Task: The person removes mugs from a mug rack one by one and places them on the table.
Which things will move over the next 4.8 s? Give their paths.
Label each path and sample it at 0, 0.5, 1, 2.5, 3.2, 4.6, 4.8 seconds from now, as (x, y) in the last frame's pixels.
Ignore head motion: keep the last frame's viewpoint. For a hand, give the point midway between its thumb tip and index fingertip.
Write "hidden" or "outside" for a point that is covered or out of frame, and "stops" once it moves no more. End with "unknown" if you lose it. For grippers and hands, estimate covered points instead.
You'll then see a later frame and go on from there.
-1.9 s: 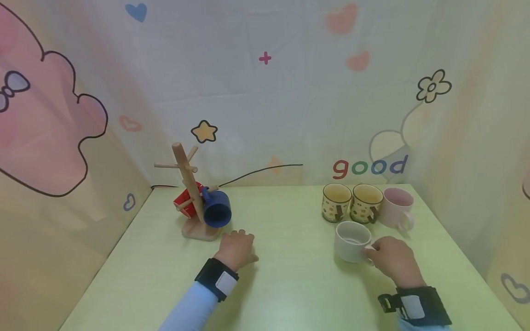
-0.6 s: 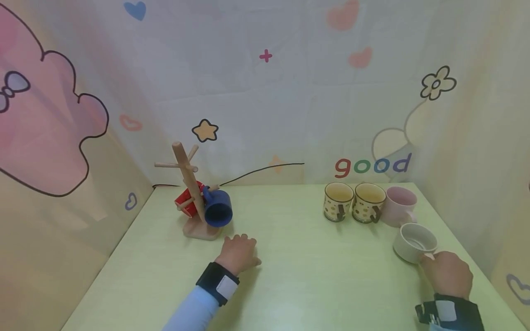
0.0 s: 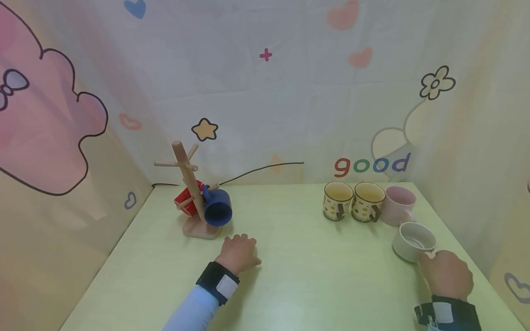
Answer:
left hand: (261, 248) (259, 248) (254, 248) (197, 205) (210, 209) (195, 189) (196, 189)
right hand: (421, 255) (413, 241) (354, 241) (338, 252) stops

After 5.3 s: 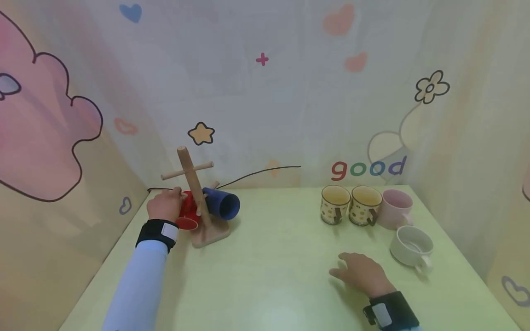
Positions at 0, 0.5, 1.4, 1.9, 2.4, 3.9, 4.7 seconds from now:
red mug: (188, 212) (188, 212) (188, 212) (189, 224) (191, 222) (184, 219) (163, 220)
left hand: (192, 193) (191, 197) (193, 201) (185, 211) (193, 217) (191, 212) (171, 212)

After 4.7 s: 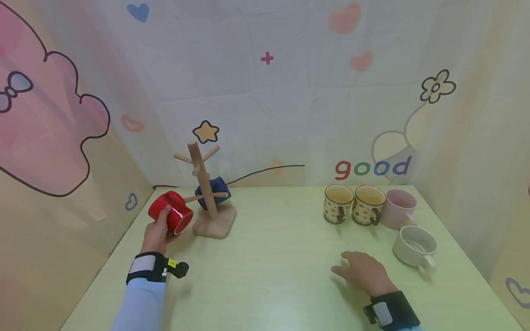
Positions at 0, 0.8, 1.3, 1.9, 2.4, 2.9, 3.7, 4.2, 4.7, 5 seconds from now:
red mug: (171, 212) (177, 198) (208, 196) (251, 201) (276, 218) (297, 231) (304, 236) (318, 238) (347, 238) (363, 238)
left hand: (176, 209) (185, 195) (213, 193) (255, 198) (278, 213) (296, 227) (302, 231) (276, 236) (259, 243) (259, 245)
right hand: (336, 256) (335, 256) (335, 256) (335, 254) (327, 250) (314, 251) (309, 247) (328, 247) (355, 248) (372, 250)

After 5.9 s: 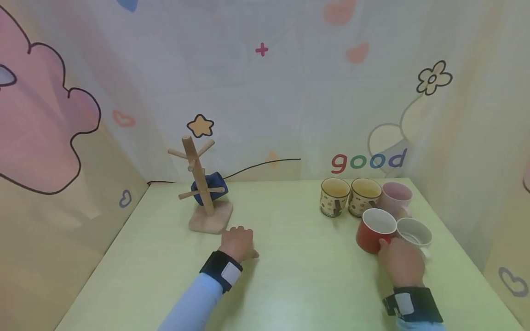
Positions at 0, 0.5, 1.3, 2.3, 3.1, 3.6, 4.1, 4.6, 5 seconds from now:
left hand: (258, 243) (254, 242) (238, 239) (199, 199) (215, 201) (201, 193) (192, 180) (199, 179) (199, 181)
right hand: (381, 243) (381, 244) (334, 242) (331, 249) (332, 251) stops

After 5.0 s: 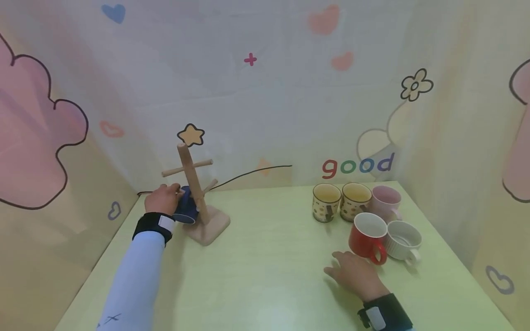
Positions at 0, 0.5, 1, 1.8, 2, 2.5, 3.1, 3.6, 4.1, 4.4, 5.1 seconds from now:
dark blue mug: (186, 206) (186, 206) (186, 206) (181, 218) (179, 217) (181, 216) (181, 217) (170, 217) (151, 214) (155, 208) (227, 210)
left hand: (190, 190) (189, 194) (189, 197) (182, 199) (182, 206) (190, 209) (188, 209) (178, 210) (158, 208) (169, 200) (239, 202)

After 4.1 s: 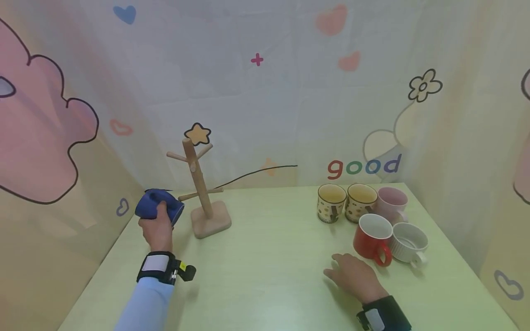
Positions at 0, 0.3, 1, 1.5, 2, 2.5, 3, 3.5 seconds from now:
dark blue mug: (160, 208) (171, 200) (240, 204) (279, 224) (299, 237) (297, 233) (313, 235) hidden
left hand: (164, 206) (175, 198) (244, 201) (278, 221) (295, 232) (296, 230) (273, 235) unknown
right hand: (329, 260) (327, 259) (325, 256) (311, 251) (303, 252) (305, 249) (320, 248) unknown

